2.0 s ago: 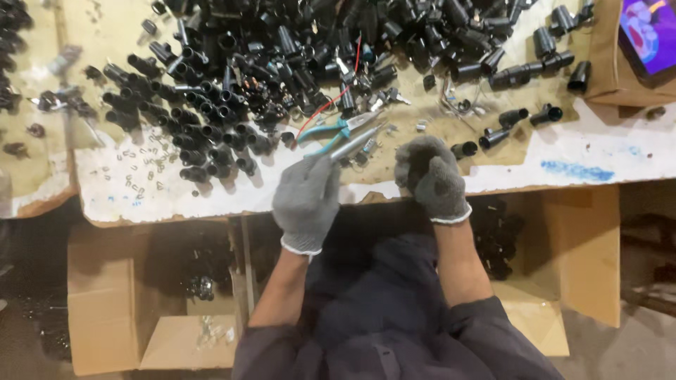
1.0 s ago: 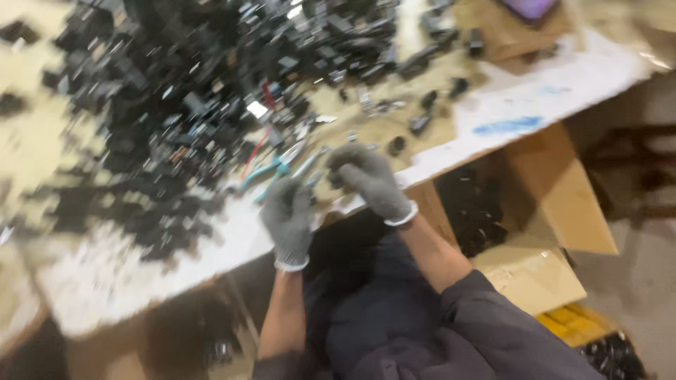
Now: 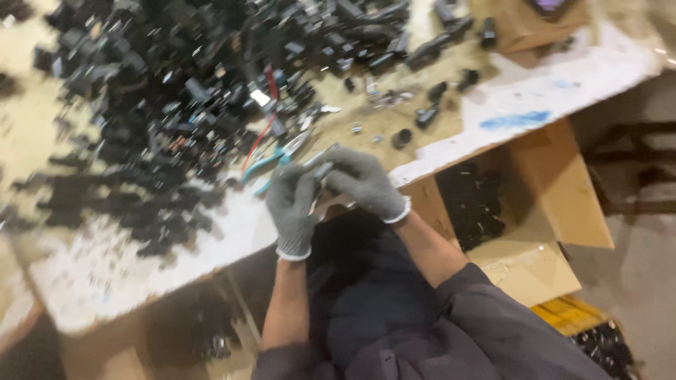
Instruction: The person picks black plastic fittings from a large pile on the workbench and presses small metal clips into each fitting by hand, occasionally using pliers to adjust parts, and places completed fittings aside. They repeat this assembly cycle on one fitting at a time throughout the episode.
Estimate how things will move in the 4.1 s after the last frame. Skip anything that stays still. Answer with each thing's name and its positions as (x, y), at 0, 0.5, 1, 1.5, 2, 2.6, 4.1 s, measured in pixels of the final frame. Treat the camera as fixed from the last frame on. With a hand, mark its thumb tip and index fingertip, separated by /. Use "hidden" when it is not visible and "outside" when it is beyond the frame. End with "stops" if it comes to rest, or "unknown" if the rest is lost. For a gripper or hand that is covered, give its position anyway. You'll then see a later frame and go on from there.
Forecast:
silver metal punch tool: (314, 160) (314, 160) (314, 160) (314, 160) (314, 160) (314, 160) (284, 168)
black plastic fitting: (344, 177) (345, 177) (346, 178) (339, 171) hidden hidden (355, 189)
small metal lock cylinder with key: (321, 174) (324, 182) (326, 184) (317, 177) (321, 166) (230, 287) hidden
left hand: (309, 176)/(307, 171) (312, 180)/(310, 177) (319, 181)/(317, 180) (312, 180)/(308, 177) (314, 176)/(312, 171) (227, 283)/(219, 282) (309, 178)/(298, 159)
right hand: (331, 176)/(316, 163) (330, 187)/(322, 177) (338, 181)/(330, 174) (329, 173)/(326, 154) (334, 163)/(330, 147) (322, 181)/(327, 164) (338, 177)/(339, 173)

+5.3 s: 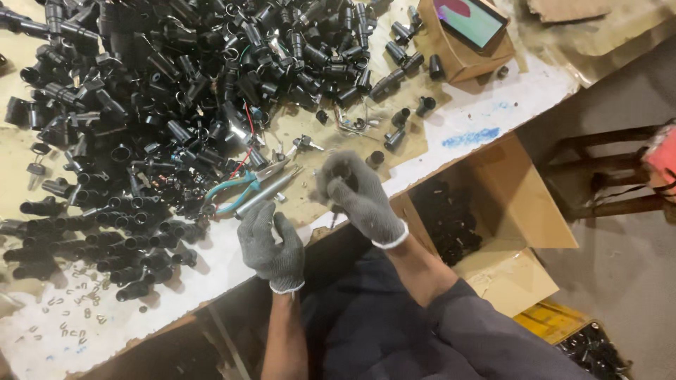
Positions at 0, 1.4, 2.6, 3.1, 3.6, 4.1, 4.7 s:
black plastic fitting: hidden hidden hidden hidden (296, 103) (328, 198) (304, 219)
left hand: (276, 215)/(270, 204) (279, 222)/(274, 213) (285, 223)/(279, 211) (281, 211)/(278, 202) (285, 214)/(282, 202) (285, 219)/(280, 209) (303, 224)/(289, 211)
right hand: (326, 192)/(327, 174) (366, 206)/(365, 198) (361, 281)/(345, 266) (280, 91)/(288, 89) (298, 111)/(297, 96) (342, 209)/(336, 185) (317, 228)/(315, 213)

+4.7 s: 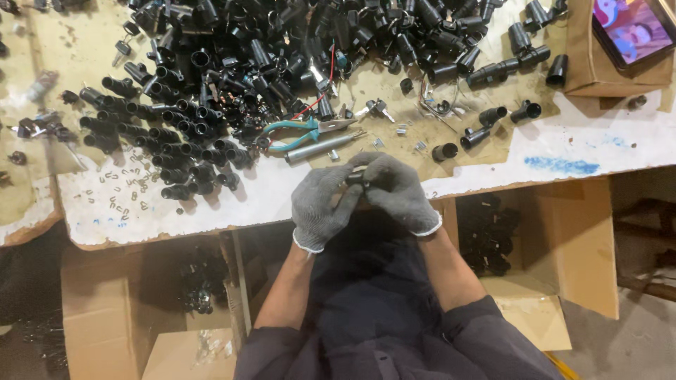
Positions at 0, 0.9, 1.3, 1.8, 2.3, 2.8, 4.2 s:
black plastic fitting: (357, 179) (408, 225) (359, 186) (367, 188) (374, 194) (370, 198) hidden
left hand: (355, 184)/(347, 167) (417, 151)/(416, 149) (340, 191)/(336, 180) (348, 190)/(347, 183) (353, 198)/(364, 188) (366, 221)/(368, 203) (86, 170)/(66, 148)
right hand: (365, 194)/(370, 178) (421, 241)/(419, 220) (368, 202)/(361, 175) (373, 188)/(361, 175) (381, 188)/(368, 181) (384, 202)/(377, 194) (381, 199)/(378, 188)

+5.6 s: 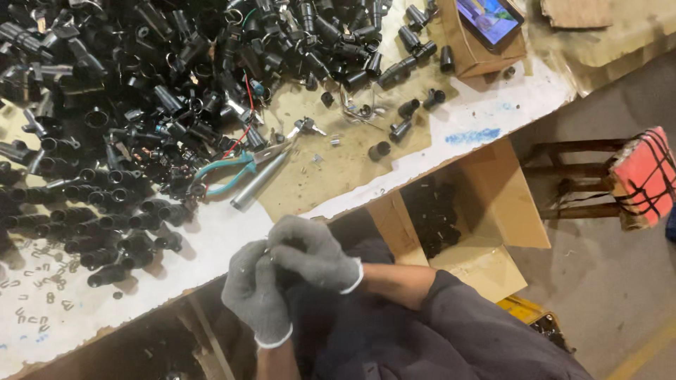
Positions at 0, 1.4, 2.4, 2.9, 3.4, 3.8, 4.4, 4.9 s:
black plastic fitting: hidden hidden (264, 224) (265, 223) (269, 221) (273, 220) (279, 219) (240, 212)
left hand: (268, 255)/(263, 244) (200, 314)/(197, 307) (260, 229)/(252, 220) (260, 228)/(253, 219) (260, 229)/(255, 220) (272, 225)/(273, 219) (284, 223)/(272, 211) (236, 216)/(222, 209)
right hand: (277, 253)/(274, 246) (174, 244)/(181, 240) (267, 217)/(264, 219) (268, 214)/(264, 217) (271, 207)/(266, 216) (273, 208)/(270, 220) (291, 202)/(257, 197) (284, 193)/(264, 182)

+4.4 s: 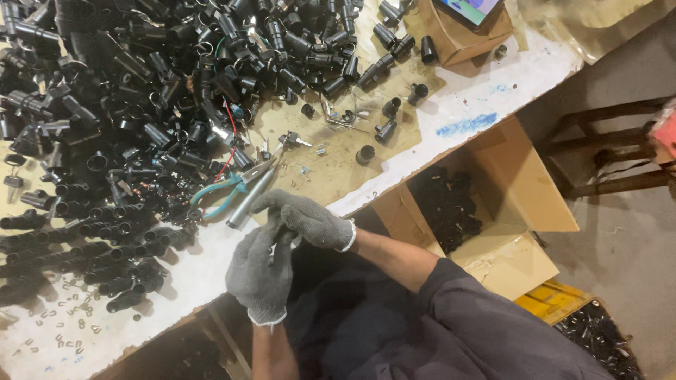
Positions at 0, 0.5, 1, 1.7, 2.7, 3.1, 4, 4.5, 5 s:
black plastic fitting: (279, 228) (245, 225) (246, 234) (261, 230) (263, 228) (263, 228) (261, 230) (259, 232) (255, 232)
left hand: (285, 231)/(271, 221) (241, 229)/(227, 224) (257, 232)/(239, 227) (259, 236)/(247, 224) (262, 234)/(253, 228) (262, 235)/(251, 226) (259, 232)/(248, 230) (262, 231)/(245, 231) (252, 238)/(236, 242)
right hand: (286, 211)/(256, 209) (282, 202)/(264, 193) (265, 229)/(252, 214) (266, 241)/(250, 218) (271, 233)/(255, 216) (270, 233)/(257, 216) (266, 237)/(251, 219) (266, 241)/(248, 223) (266, 239)/(255, 217)

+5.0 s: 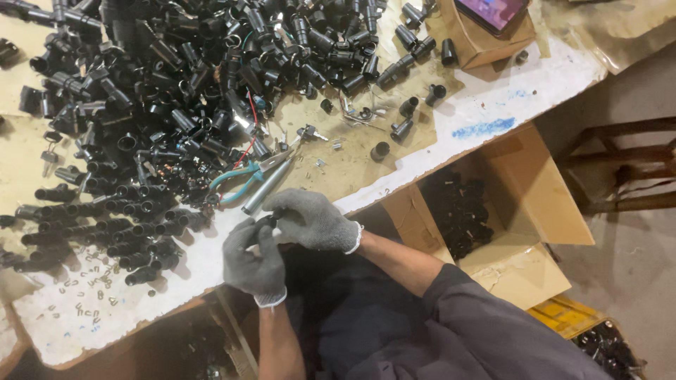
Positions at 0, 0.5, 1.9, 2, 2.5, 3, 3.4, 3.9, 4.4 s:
black plastic fitting: (268, 222) (164, 286) hidden hidden hidden hidden hidden hidden hidden
black plastic fitting: hidden hidden hidden hidden (267, 127) (311, 196) (322, 195) (347, 181) (345, 186)
left hand: (266, 227)/(251, 229) (174, 270)/(158, 275) (233, 224)/(224, 223) (231, 225)/(224, 224) (228, 230)/(223, 228) (227, 233)/(221, 231) stops
right hand: (279, 229)/(269, 207) (285, 214)/(276, 203) (221, 151)/(226, 138) (216, 149)/(222, 137) (281, 132)/(259, 122) (286, 196)/(310, 199) (296, 186)/(317, 195) (315, 167)/(337, 161) (320, 176)/(338, 172)

